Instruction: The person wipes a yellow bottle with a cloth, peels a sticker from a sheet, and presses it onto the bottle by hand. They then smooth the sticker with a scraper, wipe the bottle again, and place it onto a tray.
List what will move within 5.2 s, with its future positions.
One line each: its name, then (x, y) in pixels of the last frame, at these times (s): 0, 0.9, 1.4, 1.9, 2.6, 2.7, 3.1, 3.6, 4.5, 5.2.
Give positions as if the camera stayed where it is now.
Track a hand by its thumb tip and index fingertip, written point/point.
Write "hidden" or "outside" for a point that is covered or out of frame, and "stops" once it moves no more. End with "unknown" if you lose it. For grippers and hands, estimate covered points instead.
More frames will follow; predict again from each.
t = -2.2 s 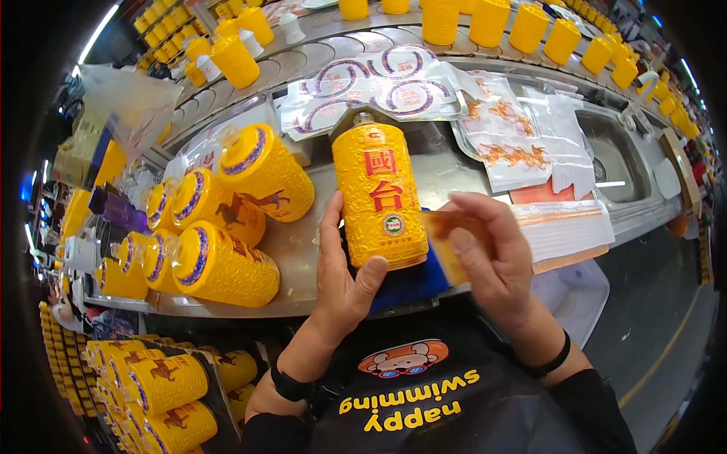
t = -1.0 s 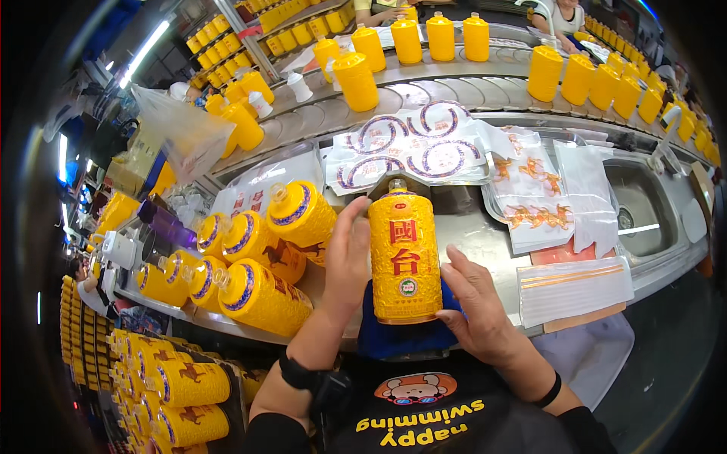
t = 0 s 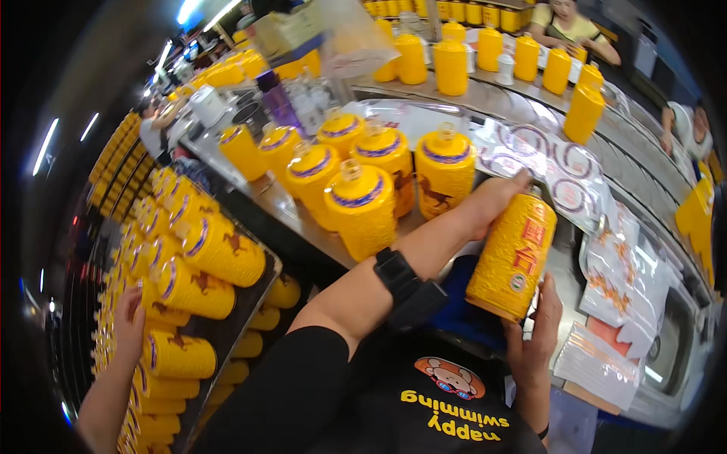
yellow bottle with red characters: (513, 252) (266, 86) (221, 89) (278, 109) (273, 128) (274, 128) (267, 125) stops
plain yellow bottle: (411, 60) (411, 60) (411, 60) (411, 60) (411, 60) (572, 66) (619, 98) (605, 205) (454, 234) (468, 237)
left hand: (527, 169)/(538, 200) outside (224, 41)/(216, 50) (268, 88)/(264, 92) (241, 123)/(242, 126) (233, 122)/(232, 124) (222, 75)/(214, 76) (351, 48)/(350, 10) (474, 273)/(433, 200) (462, 264)/(445, 184)
right hand: (508, 319)/(546, 280) (484, 329)/(508, 294) (573, 336)/(588, 311) (660, 288)/(661, 263) (580, 84)/(572, 68) (579, 87)/(575, 77) (607, 96)/(611, 97) (667, 120)/(659, 110) (470, 212)/(485, 204) (526, 307)/(536, 278)

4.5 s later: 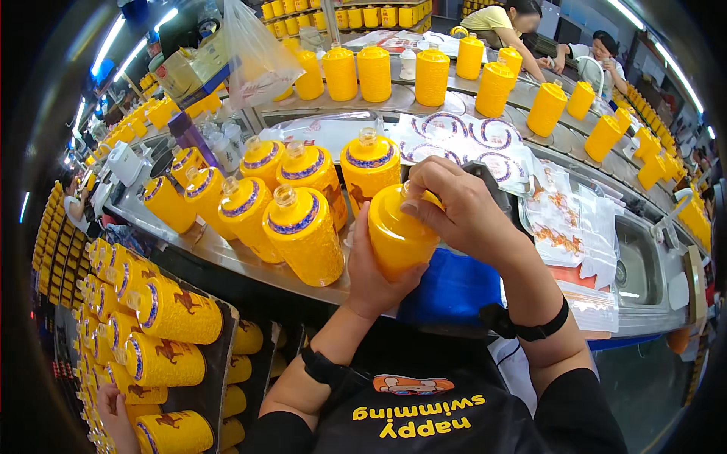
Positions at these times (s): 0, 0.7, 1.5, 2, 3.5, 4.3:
plain yellow bottle: (402, 230) (416, 229) (410, 246) (410, 246) (416, 242) (417, 246)
left hand: (427, 262)/(369, 205) (417, 256)/(379, 187) (399, 329)/(392, 301) (348, 335)/(324, 310) (423, 222)/(414, 203) (434, 232)/(428, 206)
right hand: (411, 206)/(423, 194) (488, 277)/(489, 248) (463, 289)/(458, 271) (462, 284)/(456, 267) (456, 298)/(451, 283) (461, 295)/(456, 280)

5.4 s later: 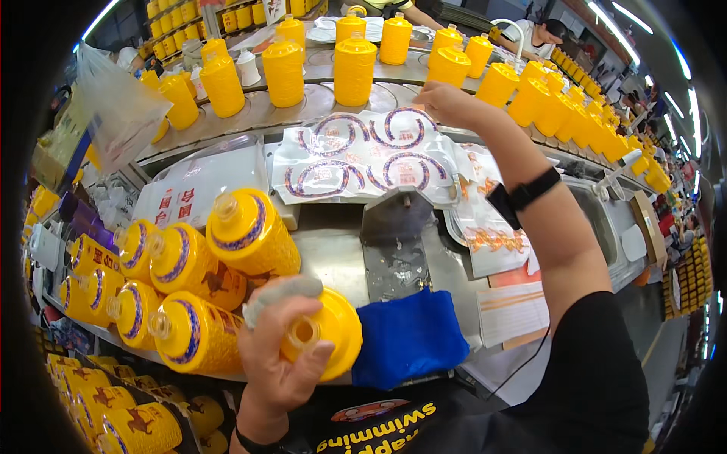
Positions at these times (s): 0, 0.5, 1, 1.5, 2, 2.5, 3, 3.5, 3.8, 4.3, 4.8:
curved purple patterned sticker: (403, 127) (390, 131) (544, 124) (526, 154) (494, 203) (310, 362) (336, 344) (328, 351) stops
left hand: (331, 343)/(313, 305) (333, 363)/(309, 321) (291, 351)/(278, 300) (312, 326)/(294, 293) (334, 305)/(303, 292) (347, 354)/(285, 304) (297, 354)/(289, 341) (302, 342)/(273, 308) (303, 343)/(273, 302) (300, 342)/(275, 296) (310, 346)/(270, 295)
right hand: (426, 110)/(408, 105) (397, 112)/(393, 108) (551, 140)/(554, 149) (574, 246)/(576, 241) (513, 178)/(518, 182) (317, 276)/(319, 274) (372, 296)/(370, 296) (345, 324)/(346, 267) (340, 344)/(342, 261) (345, 345)/(344, 255) (345, 342)/(341, 251)

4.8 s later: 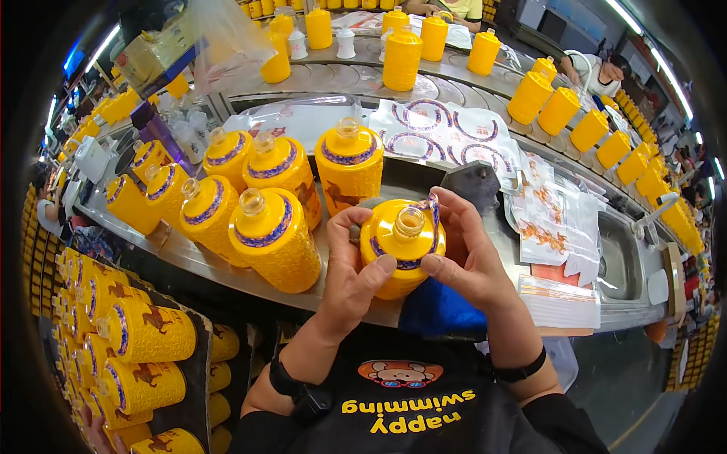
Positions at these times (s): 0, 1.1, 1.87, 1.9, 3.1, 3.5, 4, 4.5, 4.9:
curved purple patterned sticker: (411, 263) (407, 264) (404, 263) (403, 263) (406, 252) (405, 251) (396, 262) (397, 263) (402, 259)
left hand: (393, 258)/(366, 210) (380, 248)/(370, 212) (384, 262)/(363, 223) (384, 271)/(360, 233) (383, 247)/(356, 202) (395, 257)/(365, 210) (374, 250)/(342, 205) (380, 260)/(349, 206) (384, 254)/(357, 205)
right hand: (425, 263)/(434, 192) (425, 264)/(433, 192) (422, 263)/(430, 190) (422, 264)/(430, 191) (436, 254)/(445, 191) (431, 243)/(437, 179) (426, 261)/(442, 196) (425, 260)/(425, 203) (426, 239)/(422, 210)

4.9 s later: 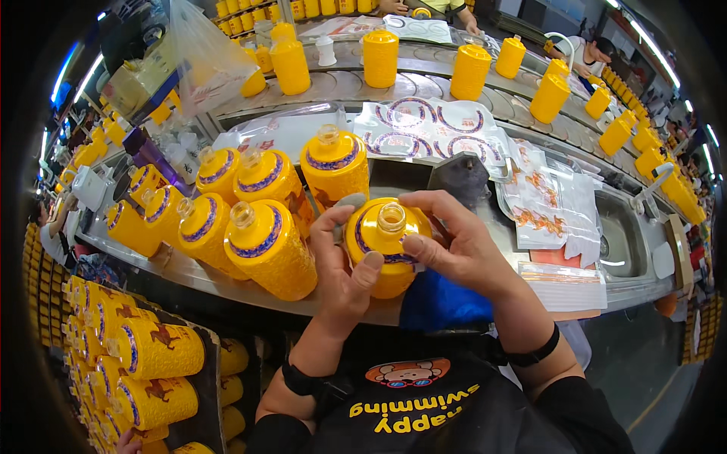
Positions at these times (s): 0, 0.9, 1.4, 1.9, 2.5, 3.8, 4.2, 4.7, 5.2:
left hand: (373, 254)/(343, 209) (383, 259)/(352, 206) (386, 261)/(353, 207) (380, 261)/(350, 208) (391, 275)/(352, 222) (381, 262)/(354, 211) (383, 264)/(357, 210) (383, 264)/(355, 212) (388, 301)/(368, 271)
right hand: (413, 236)/(407, 208) (430, 218)/(416, 195) (415, 258)/(409, 198) (407, 260)/(408, 201) (408, 261)/(408, 205) (435, 219)/(431, 195) (414, 254)/(402, 204) (415, 254)/(402, 205) (410, 257)/(407, 208)

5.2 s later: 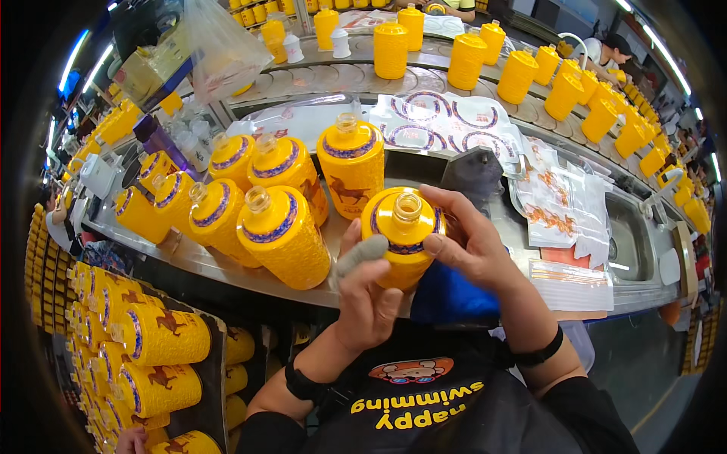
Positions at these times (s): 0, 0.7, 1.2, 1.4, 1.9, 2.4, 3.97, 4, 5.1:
left hand: (401, 290)/(382, 259) (388, 248)/(359, 201) (389, 244)/(363, 195) (385, 240)/(359, 194) (402, 243)/(373, 195) (402, 242)/(374, 195) (408, 243)/(375, 192) (408, 243)/(374, 192) (395, 243)/(365, 205)
right hand: (424, 247)/(422, 199) (432, 242)/(440, 208) (443, 228)/(434, 203) (443, 230)/(439, 197) (433, 233)/(430, 192) (433, 232)/(430, 192) (429, 228)/(426, 193) (429, 228)/(426, 193) (434, 224)/(430, 193)

